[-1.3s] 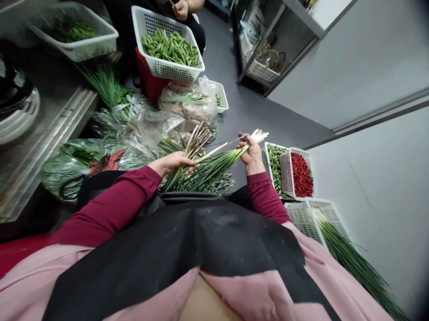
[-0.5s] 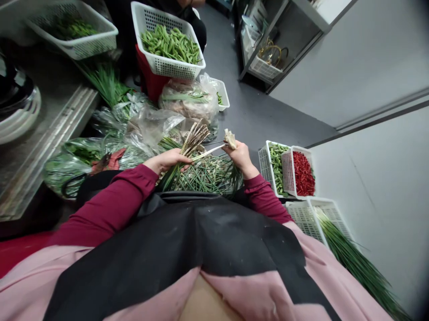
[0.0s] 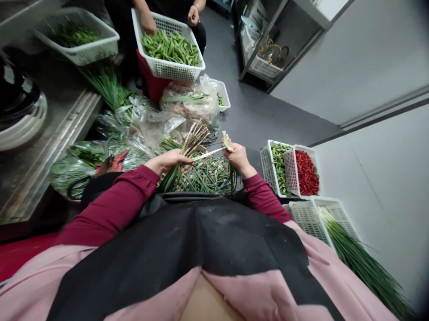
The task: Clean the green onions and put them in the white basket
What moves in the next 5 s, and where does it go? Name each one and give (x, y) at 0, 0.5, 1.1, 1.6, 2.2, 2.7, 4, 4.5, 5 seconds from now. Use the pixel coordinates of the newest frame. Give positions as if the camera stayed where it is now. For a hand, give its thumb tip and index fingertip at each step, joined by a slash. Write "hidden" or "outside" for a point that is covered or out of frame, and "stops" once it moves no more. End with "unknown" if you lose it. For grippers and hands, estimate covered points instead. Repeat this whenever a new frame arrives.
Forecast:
bunch of unpeeled green onions: (186, 152) (177, 151) (187, 150) (191, 152) (190, 154) (179, 152) (190, 151) (182, 149) (177, 148)
bunch of peeled green onions: (233, 162) (232, 167) (221, 160) (209, 165) (212, 167) (245, 159) (212, 165) (231, 160) (230, 169)
left hand: (194, 162)/(193, 164) (188, 159)/(185, 160) (200, 154)/(201, 154) (201, 163)/(202, 159) (201, 162)/(197, 161) (190, 161)/(186, 160) (202, 155)/(201, 153) (196, 153)/(194, 152) (191, 151)/(193, 152)
right hand: (225, 152)/(222, 150) (224, 152)/(223, 148) (225, 140)/(224, 144) (195, 156)/(199, 155) (201, 160)/(206, 160) (242, 141)/(244, 138) (203, 152)/(206, 152) (241, 139)/(243, 140) (222, 156)/(225, 154)

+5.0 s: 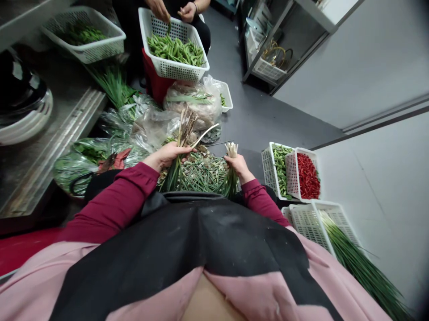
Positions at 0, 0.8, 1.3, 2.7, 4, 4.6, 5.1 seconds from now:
bunch of unpeeled green onions: (180, 148) (191, 151) (194, 153) (184, 151) (192, 155) stops
bunch of peeled green onions: (232, 170) (216, 166) (210, 168) (235, 168) (226, 166) (217, 166) (215, 168)
left hand: (194, 151)/(195, 152) (204, 155)/(205, 156) (203, 163)/(201, 160) (195, 160)/(191, 158) (203, 166)/(196, 163) stops
right hand: (224, 156)/(227, 155) (215, 151)/(215, 149) (200, 155)/(204, 155) (226, 153)/(231, 153) (222, 146)/(227, 152) (208, 156)/(215, 161) (205, 157)/(211, 163)

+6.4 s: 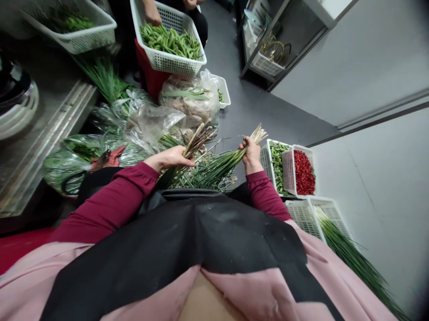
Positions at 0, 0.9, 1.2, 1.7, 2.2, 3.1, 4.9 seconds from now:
bunch of peeled green onions: (233, 159) (212, 168) (211, 169) (229, 161) (243, 157) (212, 166) (232, 155)
left hand: (196, 166)/(191, 163) (200, 165)/(198, 162) (202, 164)/(199, 162) (195, 167)/(191, 164) (187, 166)/(183, 163) (199, 145)/(206, 144) (199, 157)/(194, 157)
right hand: (245, 135)/(247, 139) (204, 155)/(208, 156) (203, 157)/(206, 160) (238, 138)/(240, 139) (243, 136)/(246, 136) (203, 152)/(204, 150) (253, 131)/(255, 137)

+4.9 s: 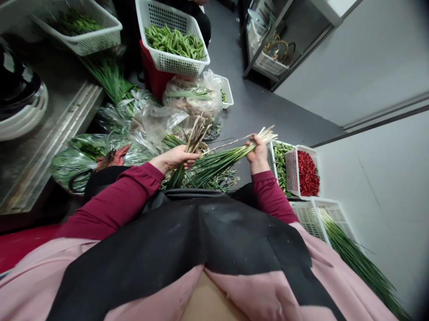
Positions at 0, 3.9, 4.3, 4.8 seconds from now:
bunch of unpeeled green onions: (188, 152) hidden (248, 153) (238, 162)
bunch of peeled green onions: (235, 155) (339, 243) hidden hidden
right hand: (257, 131)/(258, 136) (334, 219)/(332, 219) (316, 183)/(320, 180) (249, 152)/(244, 156)

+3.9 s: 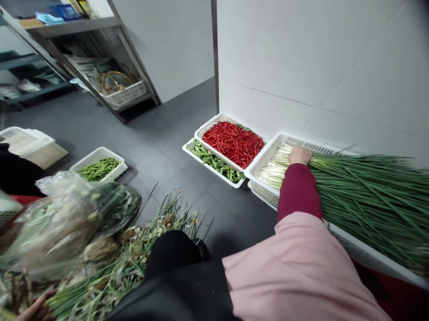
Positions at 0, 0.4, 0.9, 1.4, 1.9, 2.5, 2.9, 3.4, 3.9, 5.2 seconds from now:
bunch of unpeeled green onions: hidden (45, 289) outside outside outside outside outside outside outside outside
single green onion: hidden hidden hidden outside outside outside outside (9, 315) outside outside
right hand: (292, 150)/(293, 151) (230, 152)/(231, 144) outside outside outside outside outside outside outside outside

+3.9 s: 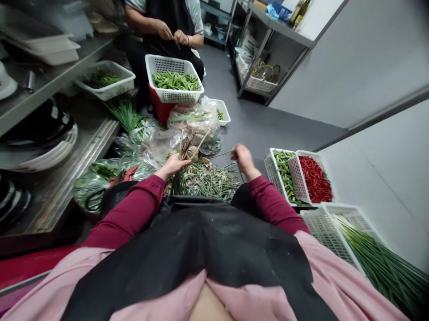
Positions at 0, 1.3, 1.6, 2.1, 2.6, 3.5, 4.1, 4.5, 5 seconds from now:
bunch of unpeeled green onions: (180, 160) (196, 163) (197, 162) (184, 163) (174, 157) (189, 162) (190, 162) (182, 161) (188, 162)
single green onion: (231, 164) (212, 165) (214, 165) (242, 166) (226, 171) (223, 163) (228, 161) (244, 163) (233, 162)
left hand: (192, 163)/(189, 162) (205, 164)/(206, 164) (208, 166)/(205, 168) (195, 164)/(192, 168) (182, 156)/(180, 160) (197, 162)/(199, 161) (199, 164)/(197, 166) (194, 160)/(192, 162) (199, 164)/(196, 166)
right hand: (236, 145)/(238, 150) (206, 164)/(206, 163) (205, 165)/(205, 164) (247, 147)/(250, 151) (224, 172)/(223, 172) (215, 149)/(213, 151) (218, 149)/(220, 154) (240, 146)/(241, 154) (230, 144)/(229, 152)

